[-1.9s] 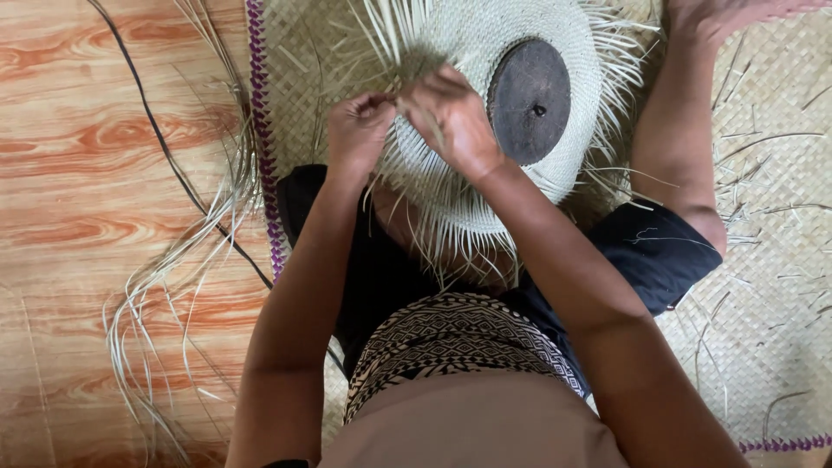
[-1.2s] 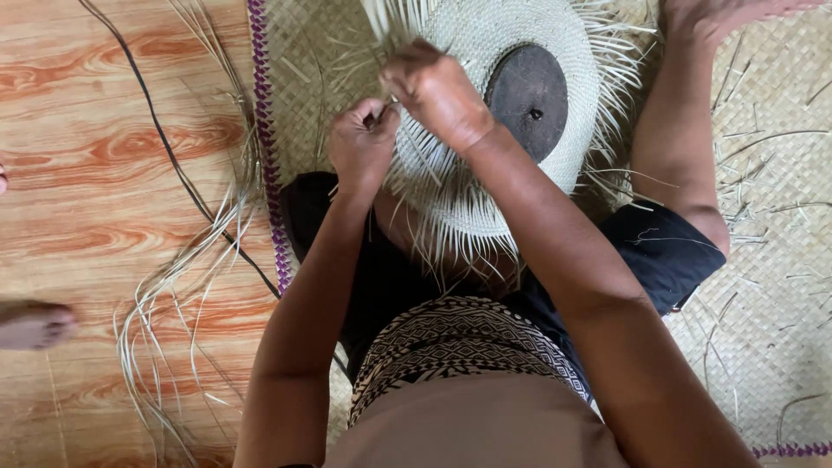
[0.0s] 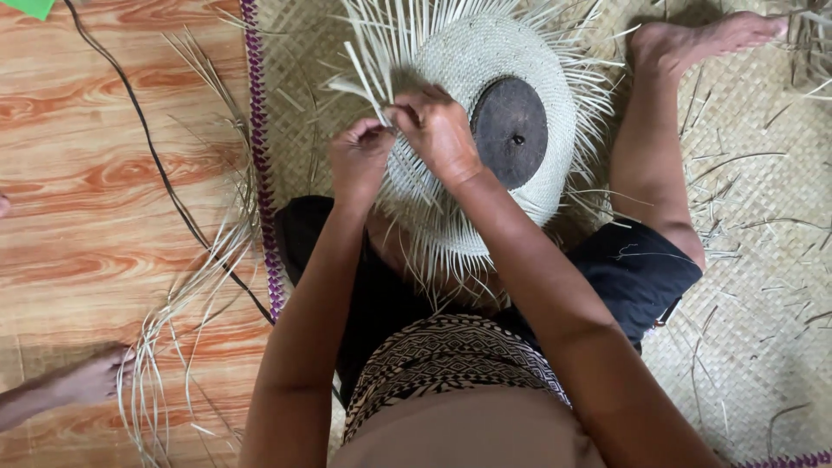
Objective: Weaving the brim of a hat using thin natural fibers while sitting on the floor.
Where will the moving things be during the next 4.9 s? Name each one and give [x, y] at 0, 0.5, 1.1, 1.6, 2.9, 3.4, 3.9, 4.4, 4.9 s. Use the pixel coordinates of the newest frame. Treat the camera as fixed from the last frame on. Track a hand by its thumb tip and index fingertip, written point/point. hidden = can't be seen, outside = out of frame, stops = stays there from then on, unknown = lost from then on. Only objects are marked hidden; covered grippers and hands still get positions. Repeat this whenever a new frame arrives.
woven straw hat with dark wooden disc: [476, 133] [487, 135] [486, 137] [493, 135] [485, 136] [478, 135] [480, 130] [466, 142] [462, 125]
left hand: [393, 130]/[392, 129] [398, 131]/[395, 134] [405, 127]/[408, 133] [411, 135]/[412, 137] [404, 171]/[398, 174] [400, 172]/[404, 160] [389, 166]/[394, 175] [371, 168]/[371, 164] [377, 169]/[374, 167]
right hand: [393, 108]/[396, 108] [428, 188]/[428, 174] [514, 118]/[527, 139] [527, 120]/[523, 131] [409, 164]/[404, 151] [404, 163]/[400, 157] [363, 200]/[353, 200] [397, 182]/[394, 180] [396, 165]/[396, 164]

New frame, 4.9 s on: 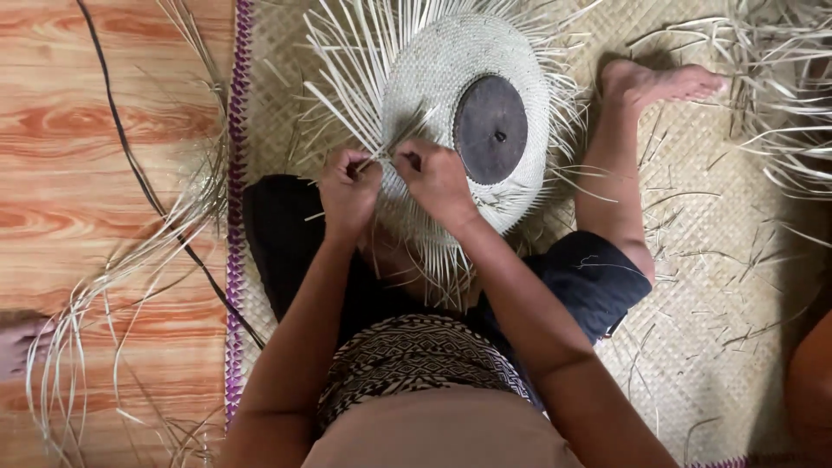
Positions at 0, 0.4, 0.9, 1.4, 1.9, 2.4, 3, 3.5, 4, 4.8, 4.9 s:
woven straw hat with dark wooden disc: [464, 130] [463, 140] [459, 149] stops
right hand: [394, 162]/[394, 161] [398, 138]/[398, 139] [394, 154]/[384, 136] [388, 167]/[376, 159] [366, 119]/[368, 128] [399, 169]/[380, 158] [375, 135]/[377, 135] [393, 178]/[385, 162] [373, 145]/[371, 149] [386, 168]/[392, 176] [391, 164]/[397, 169]

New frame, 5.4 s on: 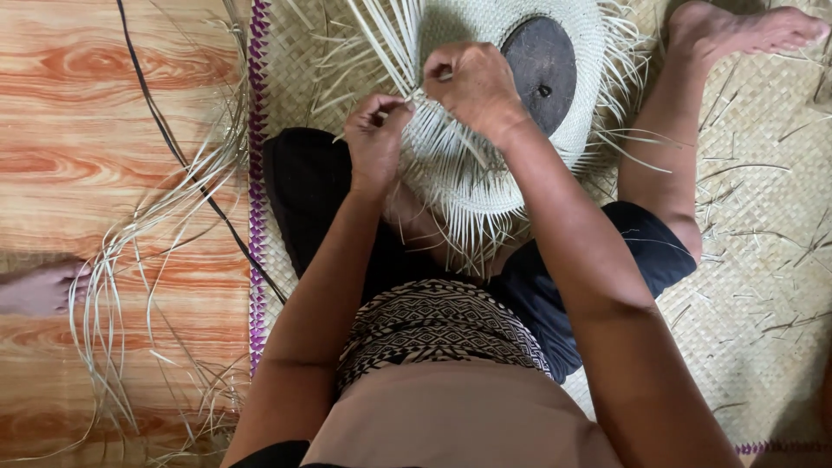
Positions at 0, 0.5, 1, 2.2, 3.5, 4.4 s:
left hand: [409, 110]/[407, 109] [406, 110]/[408, 106] [404, 106]/[402, 102] [407, 104]/[406, 93] [407, 101]/[410, 100] [398, 89]/[399, 92]
right hand: [433, 82]/[426, 85] [438, 87]/[434, 81] [434, 78]/[431, 80] [407, 68]/[410, 77] [423, 107]/[421, 107] [399, 103]/[391, 101]

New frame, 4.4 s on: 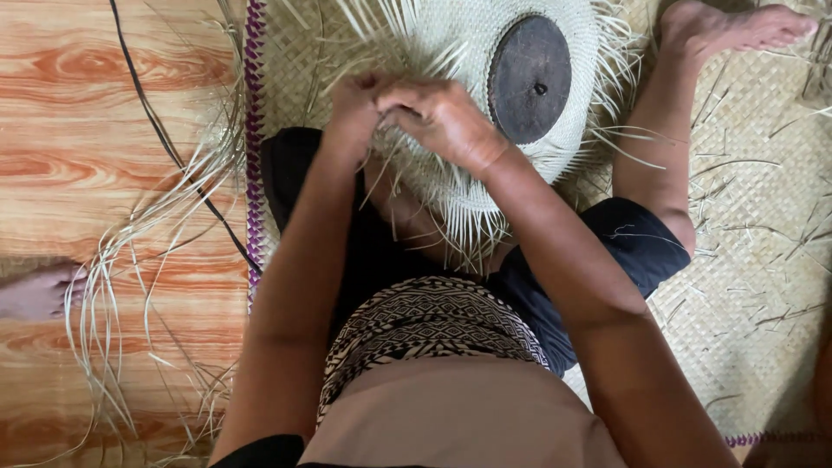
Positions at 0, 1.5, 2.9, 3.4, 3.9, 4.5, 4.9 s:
left hand: [393, 93]/[394, 96] [403, 104]/[403, 99] [402, 98]/[404, 92] [403, 98]/[409, 95] [408, 93]/[409, 83] [406, 93]/[400, 86] [415, 93]/[406, 78]
right hand: [394, 106]/[386, 104] [439, 68]/[434, 73] [401, 43]/[396, 60] [432, 88]/[417, 87] [412, 56]/[409, 63] [433, 121]/[419, 115] [423, 80]/[410, 72]

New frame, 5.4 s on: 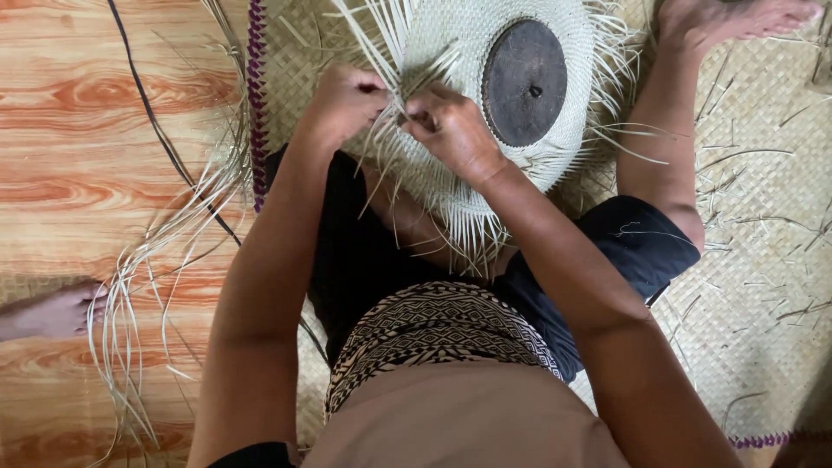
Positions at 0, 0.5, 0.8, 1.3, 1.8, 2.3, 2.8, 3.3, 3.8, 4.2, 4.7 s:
left hand: [387, 101]/[389, 98] [385, 96]/[389, 100] [396, 103]/[393, 101] [392, 99]/[394, 97] [391, 96]/[393, 91] [398, 96]/[399, 92] [397, 98]/[399, 92] [398, 102]/[399, 98] [405, 91]/[410, 104] [406, 100]/[396, 88] [392, 89]/[392, 78]
right hand: [409, 117]/[412, 117] [418, 99]/[415, 105] [422, 77]/[411, 81] [417, 93]/[408, 78] [402, 84]/[408, 90] [383, 48]/[393, 63] [412, 101]/[409, 107] [396, 56]/[389, 52] [423, 122]/[416, 126] [414, 86]/[406, 76] [389, 82]/[398, 95]

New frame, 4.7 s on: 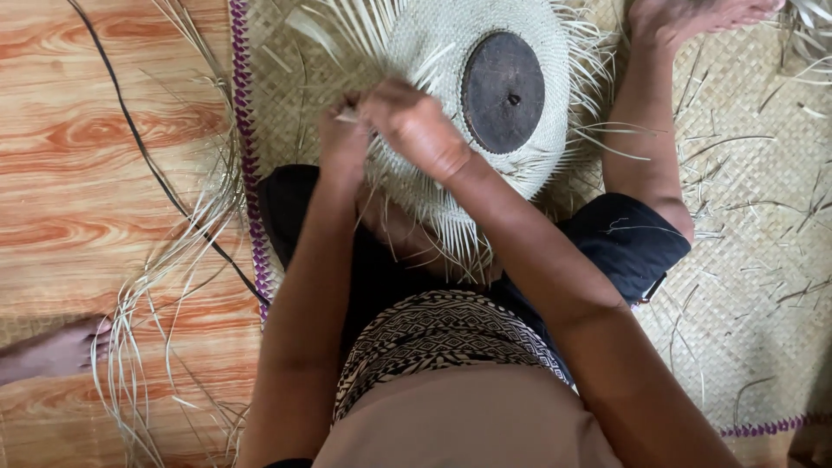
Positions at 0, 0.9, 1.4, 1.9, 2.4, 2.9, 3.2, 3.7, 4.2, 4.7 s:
left hand: [373, 106]/[372, 95] [377, 123]/[374, 119] [381, 115]/[380, 107] [378, 110]/[373, 106] [375, 109]/[377, 106] [379, 110]/[379, 97] [385, 104]/[389, 104] [384, 105]/[384, 94] [384, 108]/[380, 98] [388, 108]/[380, 91]
right hand: [366, 99]/[376, 111] [400, 107]/[397, 114] [415, 85]/[411, 91] [376, 96]/[383, 84] [402, 108]/[390, 108] [396, 88]/[395, 97] [408, 105]/[397, 102] [389, 73]/[385, 78] [417, 123]/[403, 121] [391, 94]/[381, 88]

